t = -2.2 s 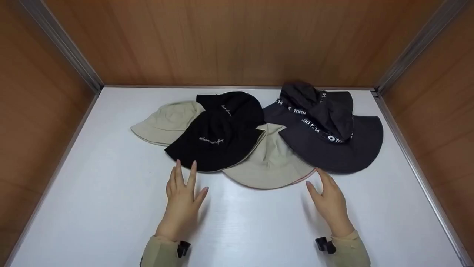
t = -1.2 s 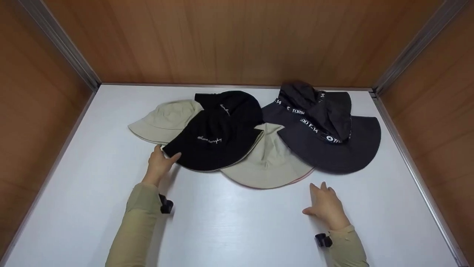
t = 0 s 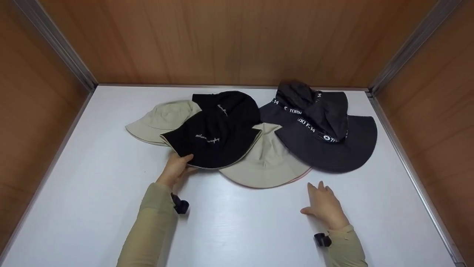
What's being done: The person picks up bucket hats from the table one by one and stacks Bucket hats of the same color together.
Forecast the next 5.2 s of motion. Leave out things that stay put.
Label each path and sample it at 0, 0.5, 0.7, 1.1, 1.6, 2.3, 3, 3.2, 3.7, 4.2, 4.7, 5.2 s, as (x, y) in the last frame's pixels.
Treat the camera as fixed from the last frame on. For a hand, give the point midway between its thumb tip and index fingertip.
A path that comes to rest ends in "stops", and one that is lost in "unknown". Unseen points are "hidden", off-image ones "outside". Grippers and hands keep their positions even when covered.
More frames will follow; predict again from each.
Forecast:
black bucket hat with white script: (211, 139) (204, 134) (200, 132) (203, 147) (215, 161) (221, 161) (205, 180) (189, 187) (171, 200) (166, 198) (166, 199) (162, 196)
left hand: (188, 152) (183, 145) (181, 141) (191, 151) (196, 166) (170, 172) (179, 177) (163, 177) (146, 182) (138, 178) (137, 179) (142, 168)
right hand: (303, 198) (299, 179) (295, 172) (272, 163) (251, 177) (254, 171) (240, 182) (227, 186) (210, 190) (205, 193) (206, 193) (230, 188)

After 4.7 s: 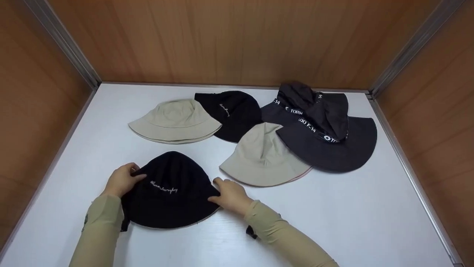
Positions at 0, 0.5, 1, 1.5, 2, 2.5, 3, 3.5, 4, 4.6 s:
black bucket hat with white script: (235, 114) (235, 114) (235, 114) (235, 114) (235, 114) (235, 114) (235, 114) (234, 112) (235, 111) (247, 94)
left hand: (139, 176) (144, 164) (180, 158) (208, 139) (213, 134) (217, 134) (218, 131) (224, 131) (226, 130) (234, 99)
right hand: (207, 190) (231, 186) (284, 179) (294, 178) stops

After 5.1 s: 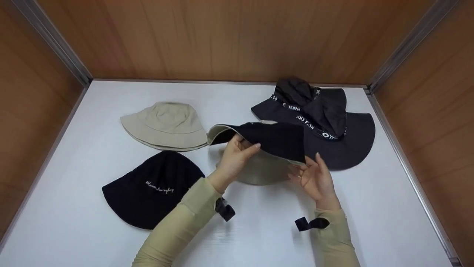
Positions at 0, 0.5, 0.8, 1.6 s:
black bucket hat with white script: hidden (261, 167) (262, 170) (250, 162)

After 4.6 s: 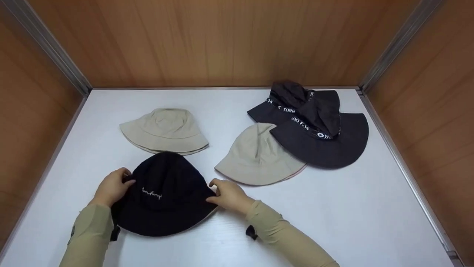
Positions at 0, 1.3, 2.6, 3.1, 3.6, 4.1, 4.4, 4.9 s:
beige bucket hat with pink lining: (259, 156) (259, 156) (263, 152) (262, 145) (238, 134) (232, 129) (235, 127) (254, 161)
left hand: (129, 179) (229, 170) (236, 164) (231, 152) (222, 145) (232, 158) (235, 167) (224, 174)
right hand: (205, 194) (295, 175) (296, 174) (297, 174) (295, 172) (282, 164) (273, 178) (286, 172)

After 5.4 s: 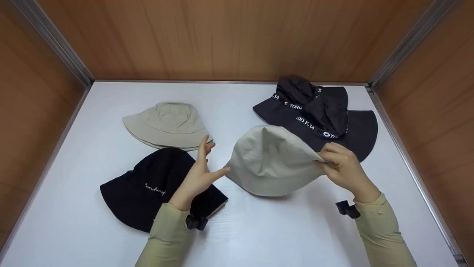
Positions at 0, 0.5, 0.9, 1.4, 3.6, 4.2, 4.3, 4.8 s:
beige bucket hat with pink lining: (273, 162) (285, 173) (279, 172) (278, 184) stops
left hand: (217, 154) (244, 164) (236, 167) (238, 174) unknown
right hand: (312, 162) (324, 165) (313, 162) (305, 172) (285, 190) stops

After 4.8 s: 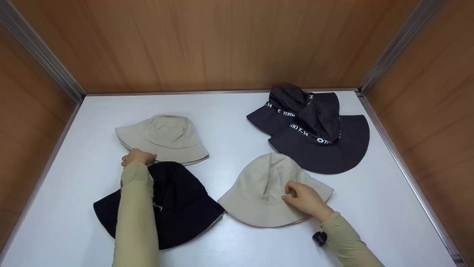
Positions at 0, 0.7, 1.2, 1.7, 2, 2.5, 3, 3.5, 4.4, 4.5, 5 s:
plain beige bucket hat: (163, 139) (156, 129) (171, 107) (238, 153) (250, 164) (276, 177) (276, 200) (273, 187) (282, 187) stops
left hand: (144, 157) (136, 136) (164, 121) (223, 164) (232, 176) (208, 170) (238, 182) (232, 186) (242, 190) stops
right hand: (281, 197) (282, 196) (281, 192) (284, 167) (278, 172) (286, 171) (292, 199) (302, 186) (315, 182) stops

